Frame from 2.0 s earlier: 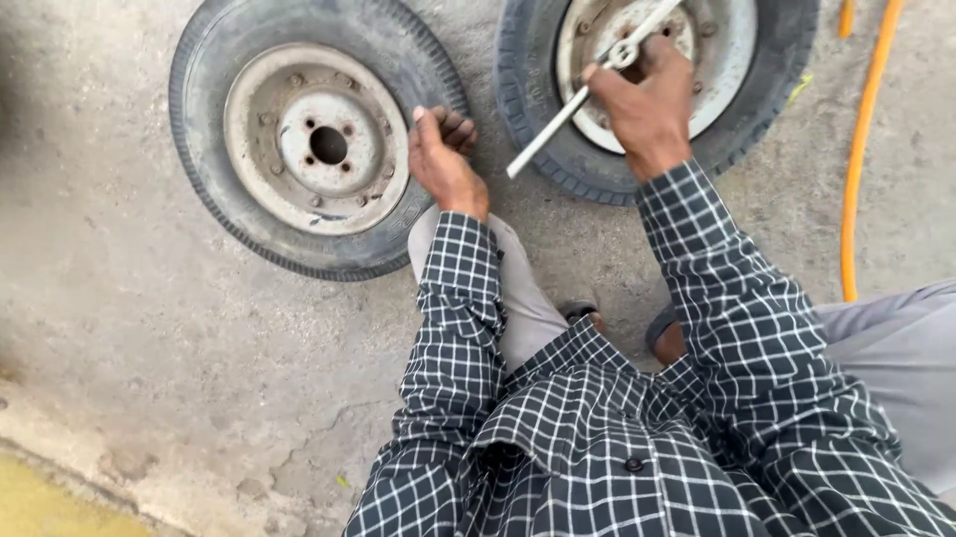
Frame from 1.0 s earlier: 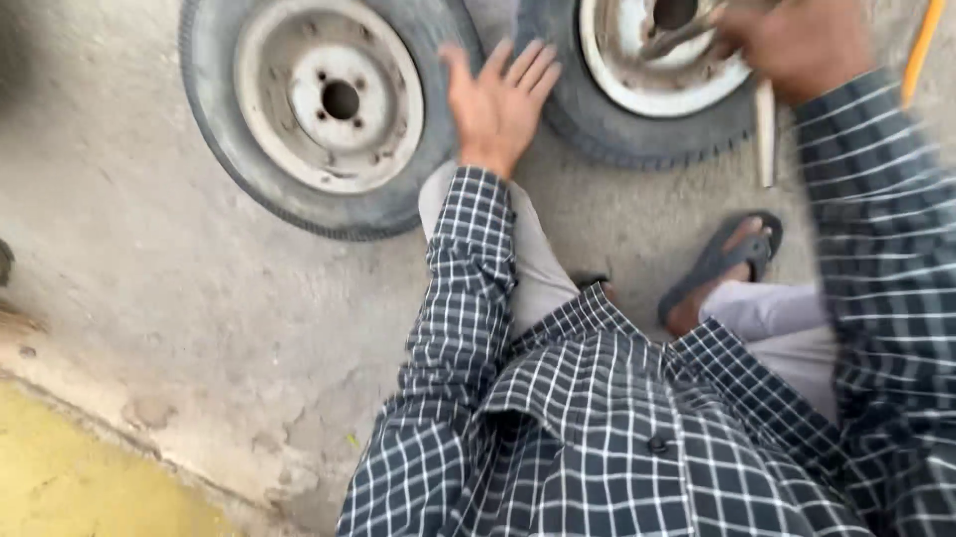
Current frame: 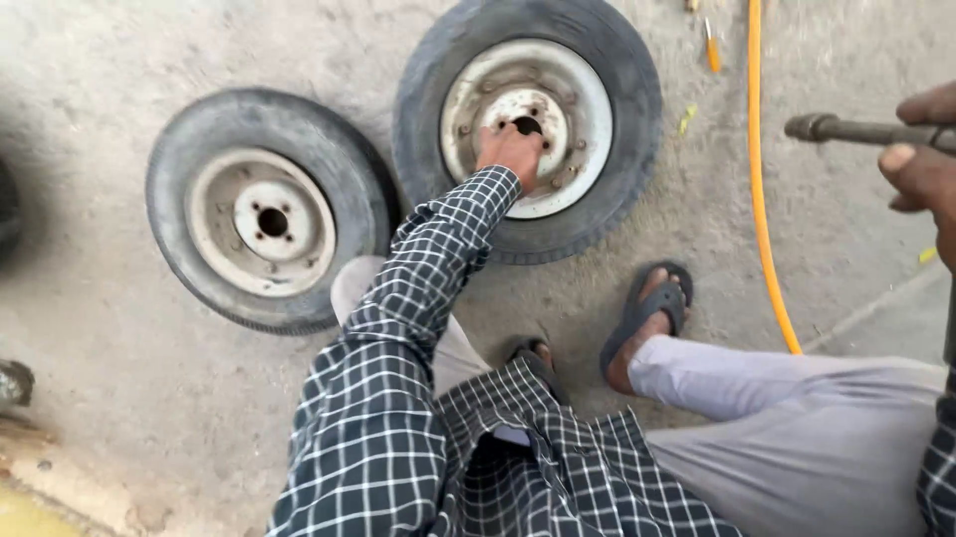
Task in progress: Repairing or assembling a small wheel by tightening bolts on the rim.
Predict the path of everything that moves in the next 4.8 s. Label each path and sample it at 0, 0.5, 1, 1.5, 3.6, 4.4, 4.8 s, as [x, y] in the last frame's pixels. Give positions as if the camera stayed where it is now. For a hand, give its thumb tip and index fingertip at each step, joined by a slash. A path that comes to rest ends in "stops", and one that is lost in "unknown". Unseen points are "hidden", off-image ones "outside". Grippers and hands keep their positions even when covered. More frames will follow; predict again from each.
metal T-handle socket wrench: [941, 139] [920, 138] [781, 115] [632, 80] [581, 118] [596, 166] [583, 164]
dark tyre wheel with rusty white rim: [526, 128] [549, 170] [539, 152] [537, 163] stops
left hand: [531, 173]/[536, 156] [571, 162]/[559, 164] [553, 135]/[544, 141] [407, 150]/[402, 148] [343, 293]/[289, 248] [576, 139]/[564, 96] [563, 127]/[551, 96]
right hand: [897, 146]/[917, 124] [843, 146]/[862, 122] [737, 121]/[755, 94] [611, 86]/[622, 76] [653, 132]/[657, 108] [612, 201]/[593, 241] [604, 197]/[596, 241]

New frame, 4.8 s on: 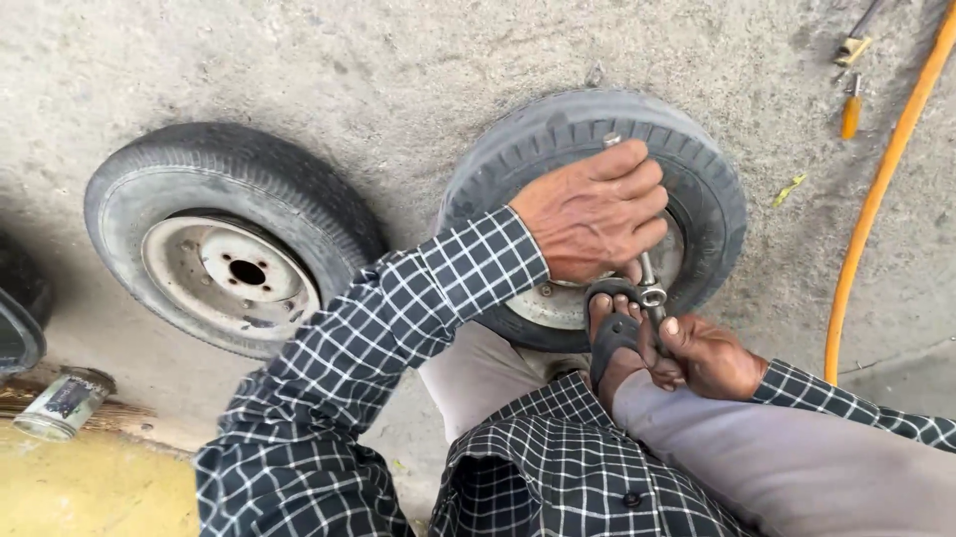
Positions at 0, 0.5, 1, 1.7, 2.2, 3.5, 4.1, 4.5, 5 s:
metal T-handle socket wrench: [651, 295] [652, 327] [696, 385] [716, 383] [710, 394] [726, 352] [712, 352] [673, 352] [659, 381]
left hand: [635, 273]/[621, 216] [641, 356]/[647, 350] [583, 401]/[573, 386] [456, 383]/[450, 370] [455, 376]/[440, 363] [468, 373]/[458, 364] [470, 371]/[462, 363] [468, 370]/[460, 360] [601, 386]/[554, 339]
right hand: [669, 319]/[651, 363] [687, 264]/[686, 237] [709, 401]/[680, 347] [716, 382]/[674, 379] [708, 394]/[802, 393] [717, 362]/[709, 320] [674, 354]/[695, 338] [649, 358]/[668, 336] [692, 402]/[703, 348]

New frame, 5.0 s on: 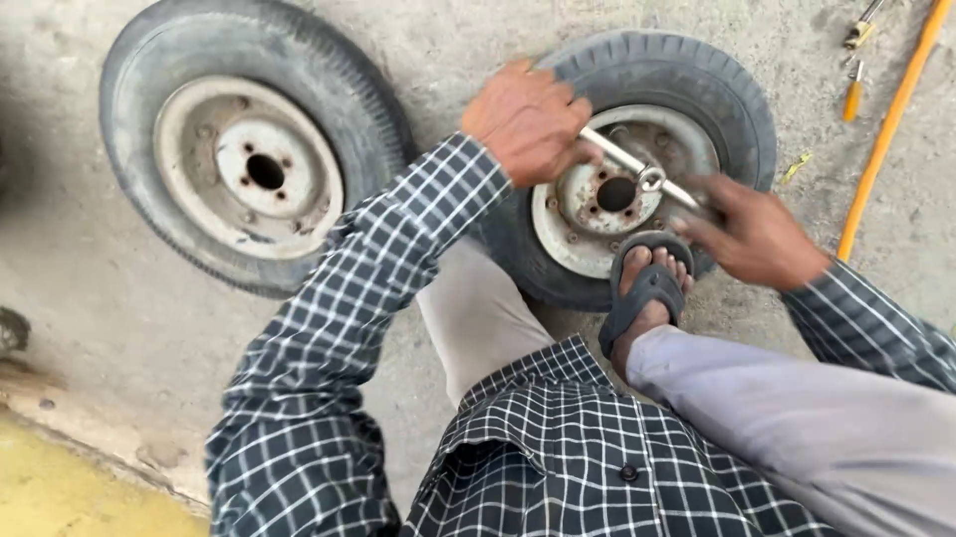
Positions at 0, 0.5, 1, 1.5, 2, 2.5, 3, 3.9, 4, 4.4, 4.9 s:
metal T-handle socket wrench: [651, 179] [630, 127] [650, 126] [648, 136] [649, 155] [664, 132] [657, 138] [670, 127] [668, 120] [652, 118] [637, 120]
left hand: [603, 156]/[565, 115] [575, 121]/[525, 120] [784, 222]/[778, 214] [382, 199]/[359, 190] [322, 223]/[296, 231] stops
right hand: [680, 225]/[688, 174] [689, 152]/[692, 158] [556, 56]/[506, 1] [651, 138]/[604, 138] [687, 168]/[714, 152] [665, 158]/[652, 131] [656, 167]/[650, 109] [658, 128]/[696, 107] [653, 128]/[681, 95] [658, 152]/[632, 109] [625, 123]/[616, 104]

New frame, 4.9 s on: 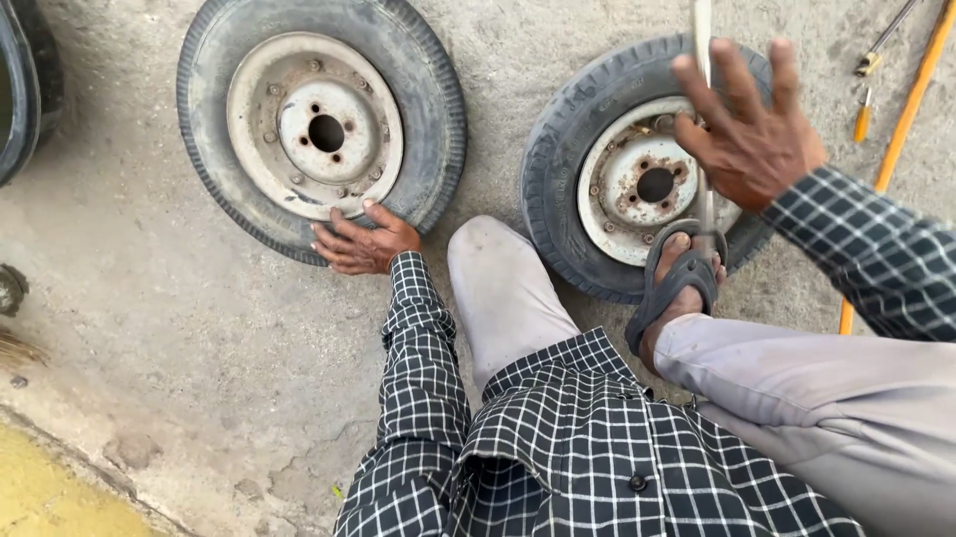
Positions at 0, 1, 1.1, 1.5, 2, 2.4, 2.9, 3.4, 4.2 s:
metal T-handle socket wrench: [705, 134] outside outside outside [937, 199] [946, 205] outside outside outside
dark tyre wheel with rusty white rim: [656, 182] [656, 182] [656, 182] [656, 182] [707, 140] [799, 73] outside outside outside
worn grey tyre wheel with beige rim: [324, 131] [324, 131] [324, 131] [324, 131] [324, 131] [324, 131] [324, 131] [308, 144] [599, 226]
left hand: [362, 204]/[335, 210] [351, 180]/[321, 191] [348, 176]/[317, 188] [439, 152]/[419, 156] [666, 178]/[664, 171] [696, 151]/[688, 117] outside [445, 163]/[340, 125] [639, 213]/[619, 187]
right hand: [693, 136]/[687, 117] [888, 174]/[913, 179] [924, 179]/[947, 185] [932, 190]/[954, 198] [901, 208]/[936, 221] [914, 207]/[942, 210] [923, 203]/[955, 211] [915, 209]/[953, 221] [953, 215]/outside

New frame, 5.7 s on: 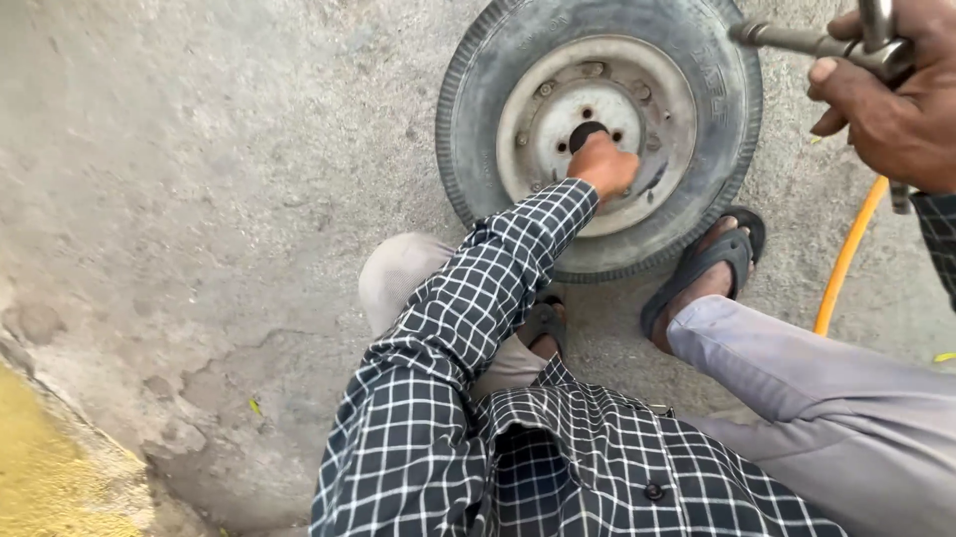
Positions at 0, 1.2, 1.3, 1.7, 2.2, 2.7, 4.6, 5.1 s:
metal T-handle socket wrench: [881, 54] [673, 65] [671, 64] [671, 63] [670, 71] [644, 47] [611, 51] [597, 43]
left hand: [625, 156]/[606, 152] outside outside outside [616, 11]/outside outside unknown
right hand: [819, 59]/[832, 33] [644, 69]/[657, 57] [637, 71]/[652, 57] [641, 77]/[660, 64] [641, 81]/[666, 68] [615, 57]/[643, 54] [582, 58]/[596, 46] [568, 49]/[587, 43]

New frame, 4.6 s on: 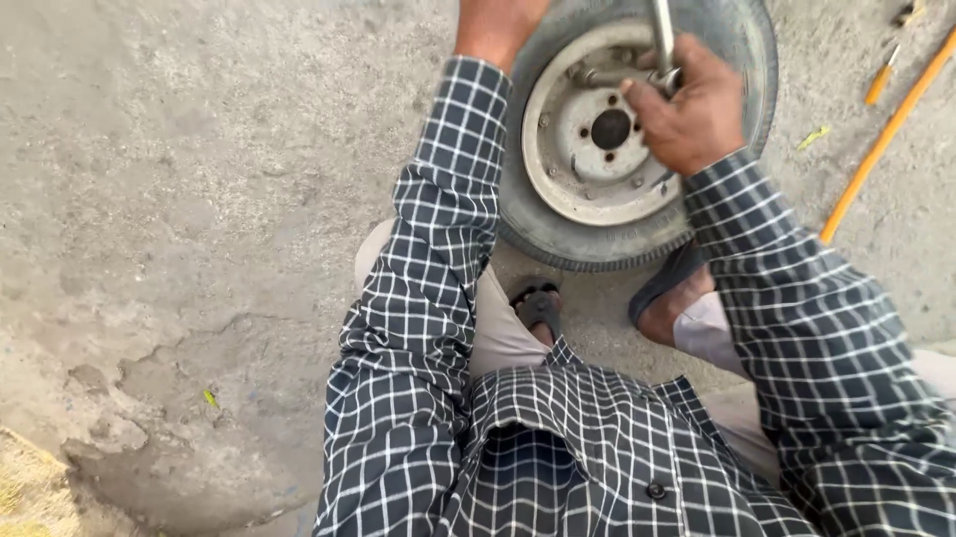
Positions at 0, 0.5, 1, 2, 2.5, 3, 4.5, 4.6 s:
metal T-handle socket wrench: [668, 79] [656, 67] [614, 91] [604, 102] [634, 98] [632, 123] [617, 162] [617, 160]
right hand: [636, 78]/[653, 69] [624, 65]/[644, 64] [586, 87]/[611, 79] [589, 132]/[599, 63] unknown

